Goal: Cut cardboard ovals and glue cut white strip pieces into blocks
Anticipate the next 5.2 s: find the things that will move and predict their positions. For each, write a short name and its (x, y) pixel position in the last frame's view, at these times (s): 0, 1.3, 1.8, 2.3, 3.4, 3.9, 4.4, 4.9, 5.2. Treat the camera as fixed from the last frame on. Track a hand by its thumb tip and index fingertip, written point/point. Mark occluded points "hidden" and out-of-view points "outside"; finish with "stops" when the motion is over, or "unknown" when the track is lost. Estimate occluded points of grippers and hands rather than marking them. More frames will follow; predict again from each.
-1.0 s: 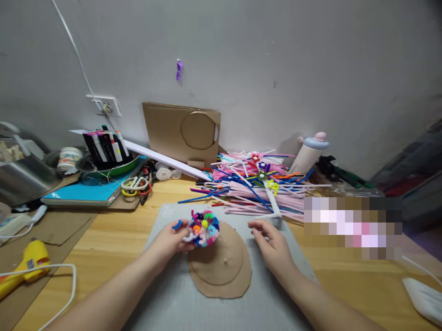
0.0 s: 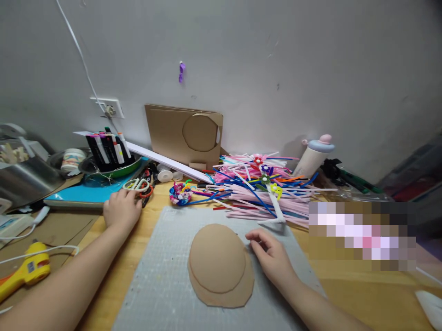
scissors with red and yellow handles: (141, 189) (98, 196) (257, 264) (266, 240) (344, 228) (324, 234) (277, 234) (257, 230) (241, 244)
larger cardboard oval: (222, 279) (222, 279) (222, 279) (222, 279) (288, 208) (272, 218) (231, 252) (208, 249) (188, 227)
smaller cardboard oval: (218, 257) (218, 257) (218, 257) (222, 255) (215, 285) (211, 292) stops
left hand: (143, 199)/(142, 196) (102, 207)/(95, 184) (246, 330)/(265, 301) (218, 278)/(214, 233) (234, 241)/(234, 232) (200, 292)/(197, 301) unknown
right hand: (253, 241)/(246, 239) (257, 244)/(251, 241) (251, 286)/(246, 273) (254, 247)/(255, 246) (320, 216)/(330, 224) (301, 220)/(308, 225) (254, 234)/(263, 233) (250, 231)/(251, 243) (244, 257)/(231, 264)

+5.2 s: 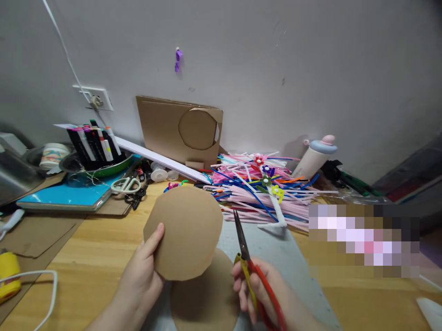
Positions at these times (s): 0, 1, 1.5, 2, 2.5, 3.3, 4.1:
scissors with red and yellow handles: (247, 261) (256, 282) (251, 272) (245, 270) (246, 275) (250, 284) (251, 284)
larger cardboard oval: (184, 233) (194, 244) (193, 243) (186, 265) (191, 273) (191, 276) (195, 284)
left hand: (167, 227)/(168, 220) (177, 245)/(172, 228) (167, 233)/(172, 221) (179, 233)/(175, 228) (181, 245)/(176, 238) (183, 247)/(176, 236) (187, 256)/(184, 242)
right hand: (248, 273)/(231, 277) (261, 303)/(242, 303) (248, 280)/(246, 297) (243, 277)/(239, 295) unknown

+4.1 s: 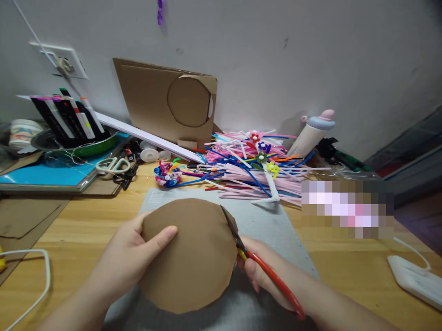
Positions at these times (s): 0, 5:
scissors with red and yellow handles: (243, 249) (241, 237)
larger cardboard oval: (188, 255) (188, 232)
left hand: (178, 228)/(175, 216) (144, 209)/(123, 188)
right hand: (247, 262)/(232, 270) (239, 237)/(244, 260)

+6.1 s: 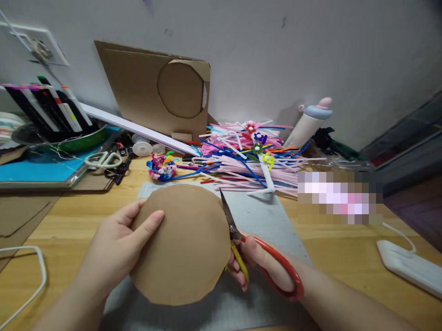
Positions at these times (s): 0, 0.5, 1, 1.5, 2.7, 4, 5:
scissors with red and yellow handles: (236, 235) (240, 238) (238, 237) (239, 238) (240, 238) (240, 244) (243, 225)
larger cardboard oval: (180, 244) (184, 244) (180, 244) (175, 253) (181, 260) (174, 265) (181, 226)
left hand: (168, 209)/(165, 203) (170, 211)/(164, 207) (168, 210)/(162, 206) (164, 209)/(163, 204) (174, 228)/(173, 214) (168, 233)/(169, 213) (169, 220)/(166, 212)
right hand: (248, 234)/(234, 265) (244, 247)/(236, 261) (238, 246)/(240, 264) (237, 251)/(237, 259) (246, 243)/(242, 266) (238, 257)/(253, 271) (253, 226)/(233, 252)

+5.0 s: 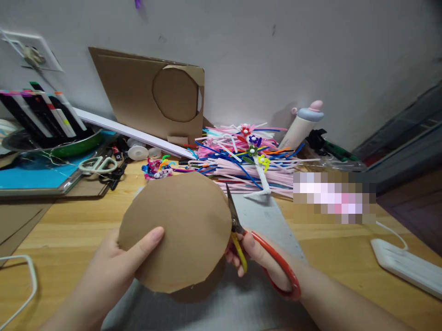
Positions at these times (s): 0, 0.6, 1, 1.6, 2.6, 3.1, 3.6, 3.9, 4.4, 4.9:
scissors with red and yellow handles: (238, 229) (243, 234) (243, 236) (240, 237) (239, 241) (237, 229) (238, 226) (239, 229) (241, 230) (244, 234)
larger cardboard oval: (176, 232) (179, 237) (173, 237) (172, 243) (165, 251) (177, 215) (176, 222) (176, 224) (175, 224) (172, 232)
left hand: (164, 227)/(161, 218) (169, 228)/(165, 222) (163, 229)/(153, 211) (165, 234)/(156, 225) (147, 235)/(143, 229) (166, 226)/(158, 211) (170, 229)/(156, 208) (169, 233)/(157, 209) (168, 232)/(159, 212) (164, 235)/(155, 212)
right hand: (247, 231)/(229, 257) (253, 247)/(236, 263) (248, 246)/(245, 266) (252, 246)/(236, 266) (241, 252)/(254, 273) (238, 236)/(233, 259) (247, 232)/(224, 259) (250, 235)/(224, 262) (245, 233)/(248, 269) (250, 244)/(243, 260)

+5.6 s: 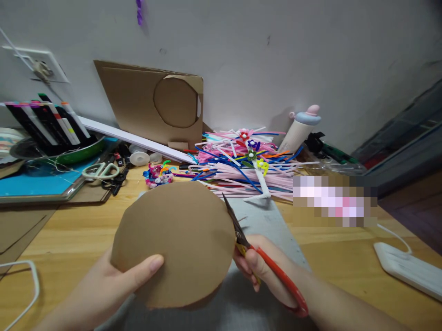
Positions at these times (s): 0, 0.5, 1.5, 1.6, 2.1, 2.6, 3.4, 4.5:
larger cardboard oval: (173, 245) (177, 230) (175, 239) (175, 239) (170, 240) (174, 251) (176, 238) (175, 238)
left hand: (166, 248)/(156, 219) (154, 233)/(155, 214) (164, 237)/(156, 212) (162, 237)/(154, 212) (158, 237)/(149, 213) (166, 246)/(160, 230) (149, 229)/(154, 232) (166, 244)/(152, 220)
right hand: (247, 253)/(246, 274) (238, 240)/(247, 264) (253, 247)/(242, 274) (252, 250)/(244, 277) (244, 252)/(250, 277) (252, 253)/(242, 274) (240, 237)/(249, 265) (247, 256)/(233, 271)

